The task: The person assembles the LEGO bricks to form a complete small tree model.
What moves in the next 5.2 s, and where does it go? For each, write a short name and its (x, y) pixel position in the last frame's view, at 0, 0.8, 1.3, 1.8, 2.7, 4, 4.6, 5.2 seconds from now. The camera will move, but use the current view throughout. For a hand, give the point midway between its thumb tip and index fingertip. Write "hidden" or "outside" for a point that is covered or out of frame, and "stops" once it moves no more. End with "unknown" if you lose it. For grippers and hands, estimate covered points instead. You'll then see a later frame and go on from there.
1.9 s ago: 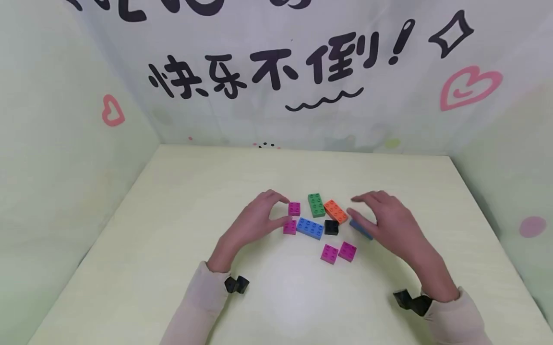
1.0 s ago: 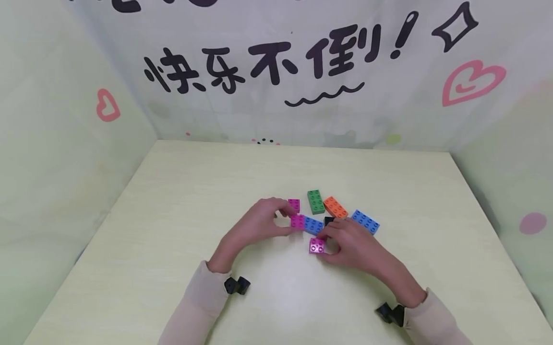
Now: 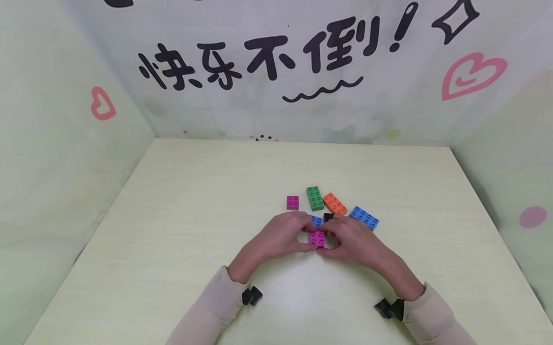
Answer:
magenta square brick: (343, 243) (343, 243) (343, 243) (343, 243) (340, 237) (316, 237) stops
right hand: (320, 246) (322, 245) (322, 245) (323, 245) (344, 242) (321, 241) stops

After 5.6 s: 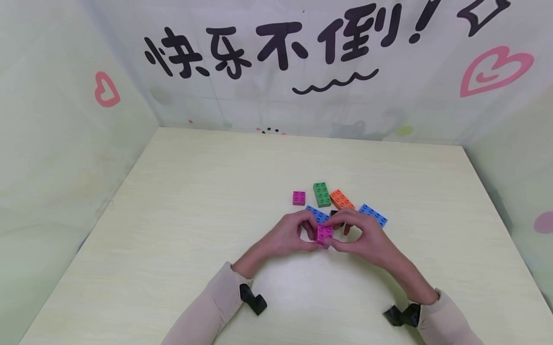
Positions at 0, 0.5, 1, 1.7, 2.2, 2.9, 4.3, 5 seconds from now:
left hand: (321, 241) (321, 241) (322, 240) (320, 233) (320, 219) (319, 218) (317, 228) (317, 227)

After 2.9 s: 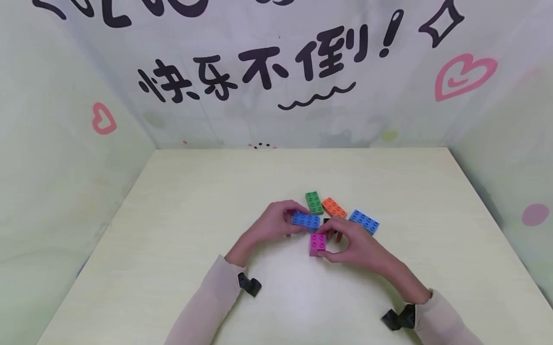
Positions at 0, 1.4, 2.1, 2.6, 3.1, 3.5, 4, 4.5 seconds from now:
long blue brick: (306, 220) (304, 230) stops
left hand: (309, 224) (306, 233) (306, 233) (315, 232) (314, 232) (313, 232) (314, 234) (316, 237)
right hand: (321, 247) (319, 237) (319, 235) (319, 236) (320, 236) (320, 237) (321, 235) (366, 208)

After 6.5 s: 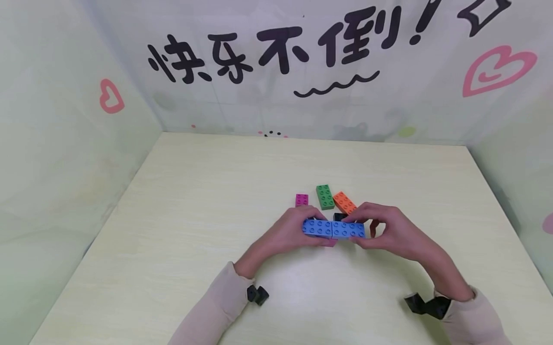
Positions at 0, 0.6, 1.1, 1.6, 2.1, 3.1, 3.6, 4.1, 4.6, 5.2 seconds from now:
long blue brick: (317, 228) (320, 228) (320, 228) (319, 229) (319, 231) (318, 232) (319, 235) (306, 228) stops
long green brick: (325, 196) (325, 196) (325, 196) (325, 196) (326, 198) (322, 191) (321, 222) (324, 224) stops
left hand: (330, 236) (340, 233) (339, 234) (325, 196) (329, 197) (328, 195) (326, 226) (328, 230) stops

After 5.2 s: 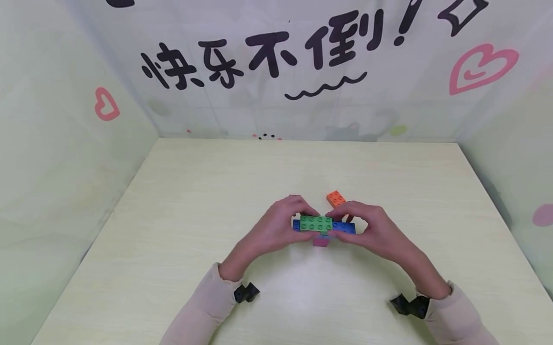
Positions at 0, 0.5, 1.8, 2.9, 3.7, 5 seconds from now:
black square brick: (333, 217) (333, 217) (333, 217) (338, 221) (350, 214) (337, 228)
right hand: (333, 230) (333, 230) (345, 215) (345, 231) (355, 220) (341, 234)

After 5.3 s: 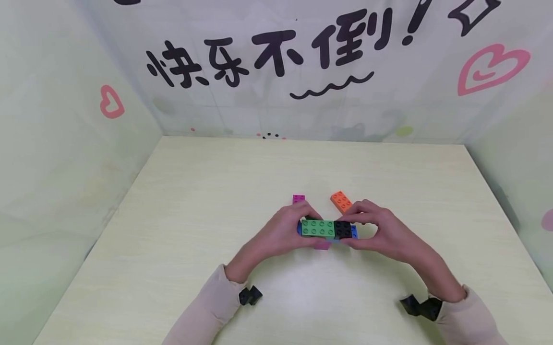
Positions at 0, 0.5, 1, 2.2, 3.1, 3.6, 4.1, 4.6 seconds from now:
long green brick: (318, 228) (318, 229) (317, 228) (316, 228) (317, 228) (307, 229) stops
long orange brick: (341, 201) (341, 201) (341, 201) (343, 205) (339, 210) (327, 221) stops
right hand: (344, 236) (344, 231) (342, 233) (353, 214) (352, 215) (340, 227) stops

